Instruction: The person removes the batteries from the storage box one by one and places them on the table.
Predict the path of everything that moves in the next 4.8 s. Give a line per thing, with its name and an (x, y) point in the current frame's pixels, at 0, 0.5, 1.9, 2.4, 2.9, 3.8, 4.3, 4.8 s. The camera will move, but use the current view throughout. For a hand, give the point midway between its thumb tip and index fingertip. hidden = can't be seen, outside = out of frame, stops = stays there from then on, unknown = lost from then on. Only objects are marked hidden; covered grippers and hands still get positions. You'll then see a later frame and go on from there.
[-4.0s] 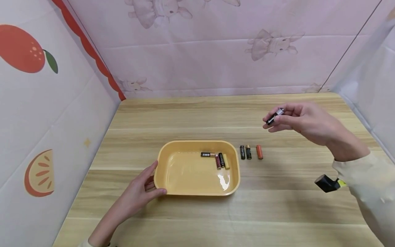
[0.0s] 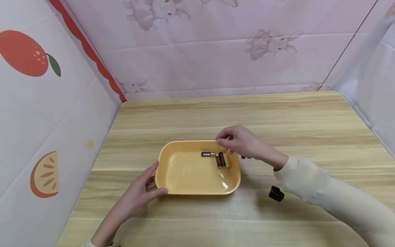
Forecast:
black and copper battery: (208, 154) (207, 154) (208, 160) (207, 151) (225, 124) (276, 119) (284, 135) (280, 146)
right hand: (214, 142) (202, 155) (211, 158) (208, 155) (224, 126) (272, 116) (277, 130) (272, 143)

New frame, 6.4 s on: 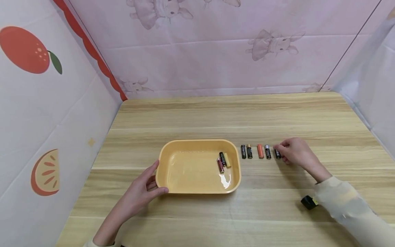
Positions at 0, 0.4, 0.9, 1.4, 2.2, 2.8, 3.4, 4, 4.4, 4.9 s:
dark pink battery: (220, 166) (220, 166) (220, 166) (220, 166) (220, 166) (220, 164) (210, 164) (212, 149) (227, 134) (262, 121)
right hand: (272, 151) (274, 151) (275, 150) (277, 149) (227, 151) (217, 166) (208, 167) (208, 154) (224, 138) (256, 124)

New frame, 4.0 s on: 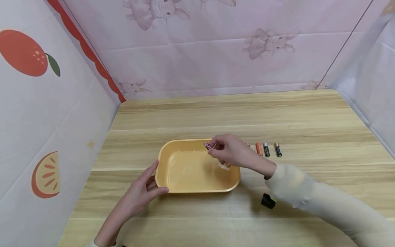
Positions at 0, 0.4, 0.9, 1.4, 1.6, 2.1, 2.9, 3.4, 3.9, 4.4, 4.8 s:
dark pink battery: (210, 148) (225, 132) (259, 117) (288, 120) (293, 123) (298, 132) (292, 145) (288, 149) stops
right hand: (206, 153) (221, 136) (254, 121) (282, 123) (288, 126) (291, 133) (286, 148) (282, 151) (282, 150) (285, 144) (283, 136)

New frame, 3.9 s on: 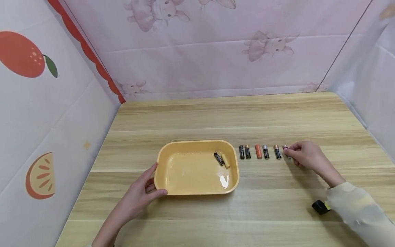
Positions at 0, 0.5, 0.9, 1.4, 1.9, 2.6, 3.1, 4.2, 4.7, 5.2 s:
black battery: (218, 159) (218, 159) (218, 159) (218, 159) (218, 159) (218, 159) (218, 158) (211, 151) (237, 124) (279, 111)
right hand: (281, 152) (284, 147) (282, 139) (266, 133) (234, 138) (212, 154) (213, 157) (209, 154) (233, 127) (272, 112)

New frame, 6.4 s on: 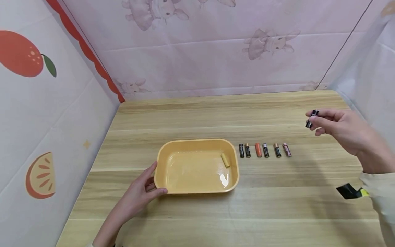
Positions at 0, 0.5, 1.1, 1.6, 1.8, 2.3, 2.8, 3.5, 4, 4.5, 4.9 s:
black battery: (312, 119) (303, 137) (298, 148) stops
yellow battery: (225, 160) (225, 160) (225, 160) (225, 160) (225, 160) (225, 160) (225, 160) (225, 160) (222, 161) (219, 161) (213, 168)
right hand: (304, 120) (296, 136) (292, 149) (290, 151) (289, 151) (291, 150) (292, 147) (250, 137) (219, 150) (219, 165) (215, 167)

